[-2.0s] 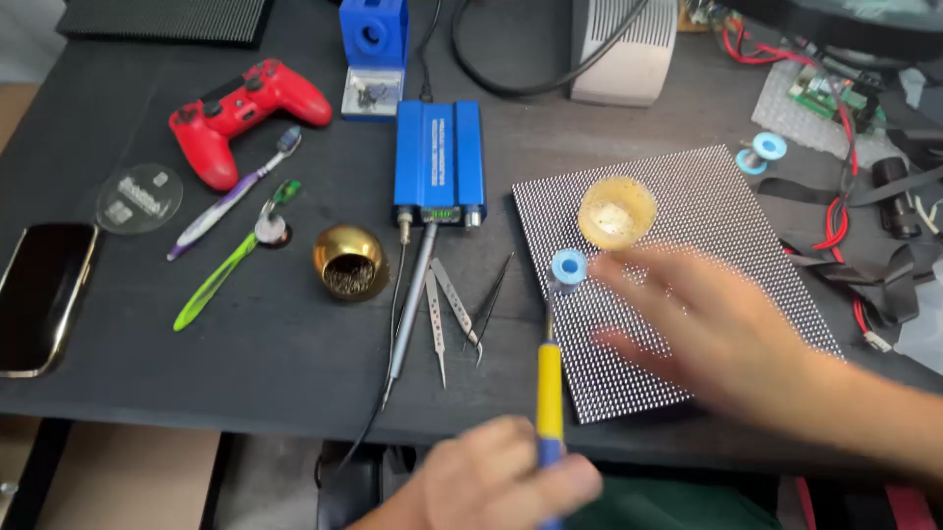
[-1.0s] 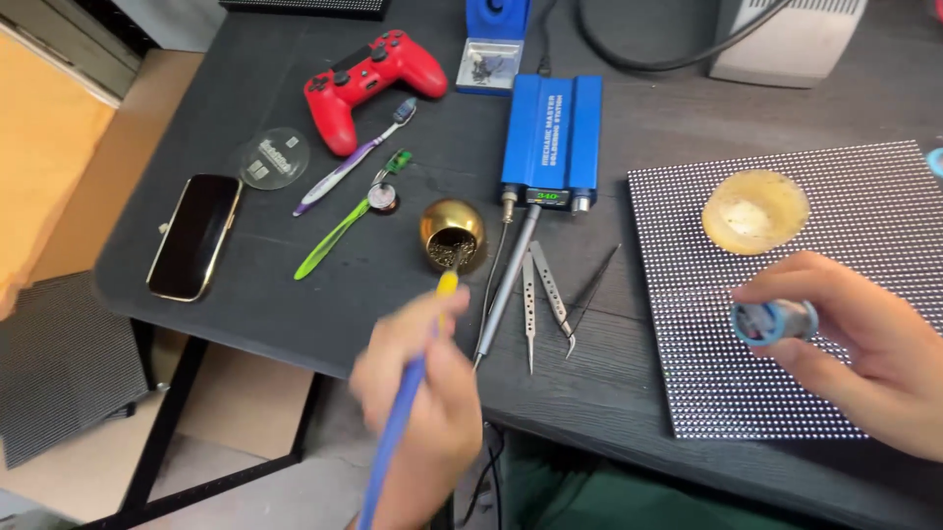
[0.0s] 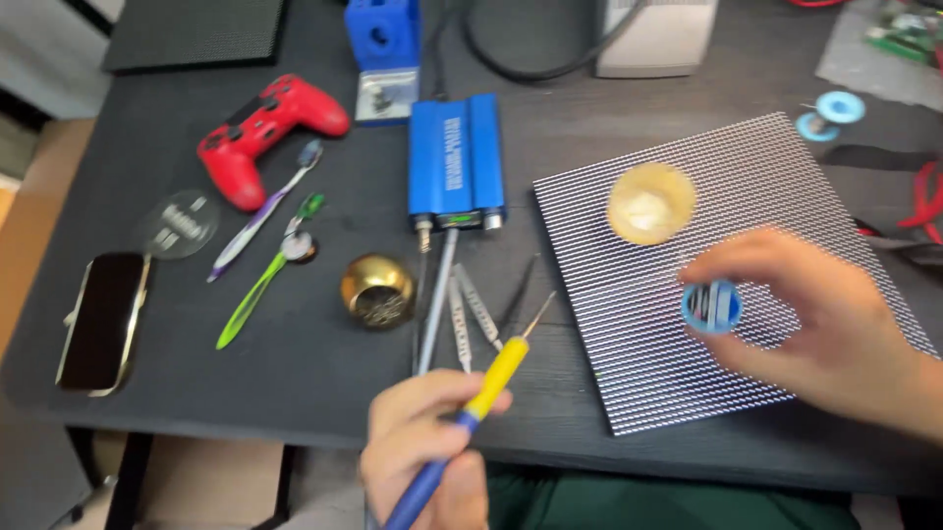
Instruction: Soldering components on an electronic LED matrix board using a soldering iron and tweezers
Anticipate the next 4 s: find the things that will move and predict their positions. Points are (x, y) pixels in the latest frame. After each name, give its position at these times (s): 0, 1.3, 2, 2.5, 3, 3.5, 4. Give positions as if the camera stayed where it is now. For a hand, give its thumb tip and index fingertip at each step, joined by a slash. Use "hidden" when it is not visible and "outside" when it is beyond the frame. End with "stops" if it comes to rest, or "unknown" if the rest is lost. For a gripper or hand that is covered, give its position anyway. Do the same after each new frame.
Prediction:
blue and yellow soldering iron: (491, 389) (655, 246) (534, 365) (519, 370) (496, 376) (514, 383) (517, 392)
blue solder wire spool with label: (712, 306) (773, 224) (671, 185) (658, 190) (670, 282) (657, 362) (676, 357)
left hand: (457, 460)/(453, 439) (620, 291)/(612, 281) (515, 442)/(495, 423) (507, 448)/(481, 426) (464, 447)/(454, 415) (456, 424)/(445, 404) (446, 415)/(448, 401)
right hand: (702, 336)/(693, 275) (756, 246)/(757, 202) (676, 215)/(673, 171) (661, 219)/(655, 177) (678, 299)/(686, 270) (681, 396)/(681, 383) (702, 383)/(695, 387)

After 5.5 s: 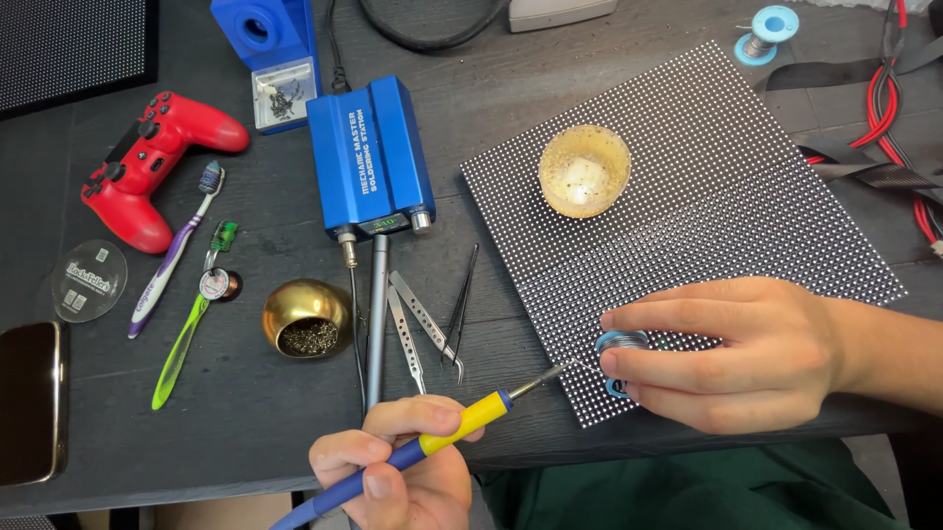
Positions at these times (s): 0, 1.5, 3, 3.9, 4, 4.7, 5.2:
blue and yellow soldering iron: (457, 425) (458, 426) (461, 425) (406, 439) (389, 442) (355, 445) (366, 437)
blue solder wire spool with label: (622, 361) (623, 362) (625, 360) (644, 228) stops
black tweezers: (463, 297) (463, 297) (463, 297) (463, 297) (463, 297) (528, 324) (591, 349)
left hand: (374, 469)/(379, 452) (373, 470)/(378, 452) (376, 471)/(382, 449) outside/(364, 515) outside/(353, 521) outside/(332, 516) (352, 528)/(336, 511)
right hand: (650, 389)/(645, 392) (649, 389)/(649, 393) (651, 385)/(649, 388) (655, 254)/(623, 252) (634, 261)/(619, 267) (484, 355)/(437, 346) (573, 381)/(558, 401)

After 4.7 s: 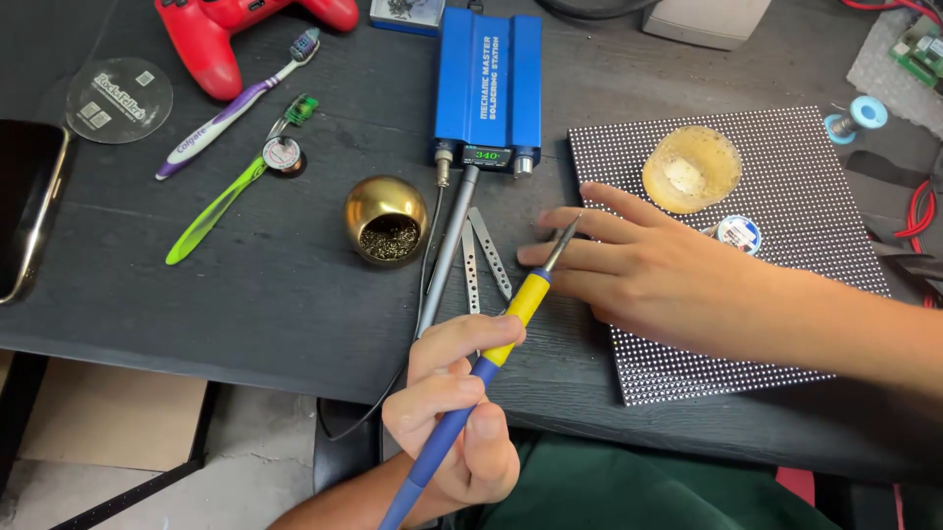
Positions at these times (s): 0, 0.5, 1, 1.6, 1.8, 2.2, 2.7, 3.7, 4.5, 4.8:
blue and yellow soldering iron: (511, 327) (516, 325) (566, 329) (593, 417) (597, 432) (602, 427) (598, 420) stops
black tweezers: (614, 289) (678, 325) (796, 320) (709, 334) (737, 335) (724, 337) (716, 343) (708, 344) stops
left hand: (481, 410)/(469, 391) (485, 410)/(468, 390) (532, 410)/(514, 389) (581, 455)/(612, 432) (604, 431)/(617, 443) (595, 419)/(613, 432) (586, 412)/(609, 422) (594, 413)/(608, 419) stops
right hand: (587, 299)/(538, 278) (728, 329)/(693, 348) (787, 328)/(781, 307) (690, 344)/(677, 310) (691, 332)/(669, 315) (670, 330)/(656, 316) (657, 338)/(645, 320) (650, 339)/(637, 320) stops

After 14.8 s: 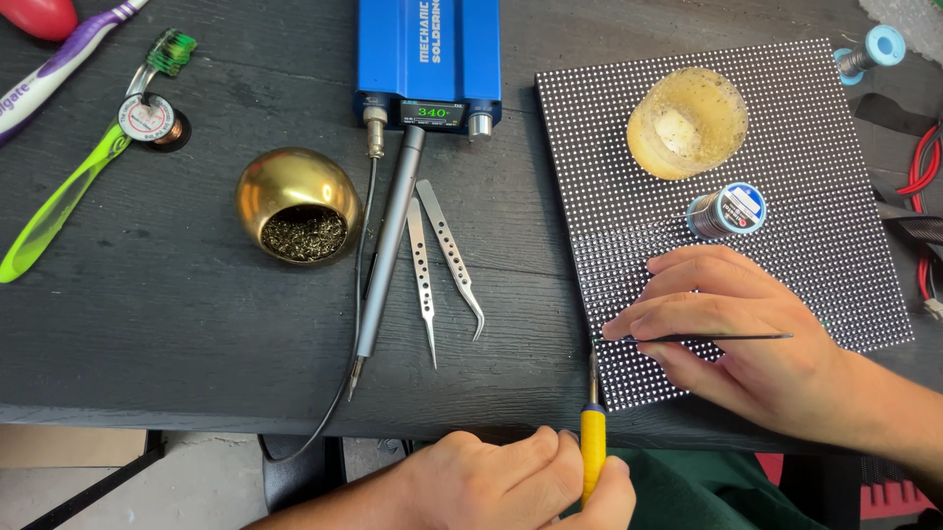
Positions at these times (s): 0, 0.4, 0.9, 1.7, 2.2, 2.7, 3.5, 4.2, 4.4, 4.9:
black tweezers: (703, 337) (703, 337) (703, 337) (704, 337) (704, 316) (703, 319) (749, 345) (727, 357) stops
left hand: (589, 435)/(615, 465) (591, 442)/(611, 465) (595, 449)/(611, 468) (594, 440)/(611, 465) (593, 447)/(611, 469) (597, 443)/(614, 469) (605, 450)/(615, 469) (605, 455)/(615, 471) (605, 453)/(617, 472) (600, 440)/(620, 469)
right hand: (642, 347)/(626, 327) (643, 348)/(628, 328) (642, 348)/(627, 328) (644, 348)/(626, 328) (652, 339)/(628, 322) (651, 342)/(624, 325) (711, 351)/(673, 339) (671, 353)/(646, 360) stops

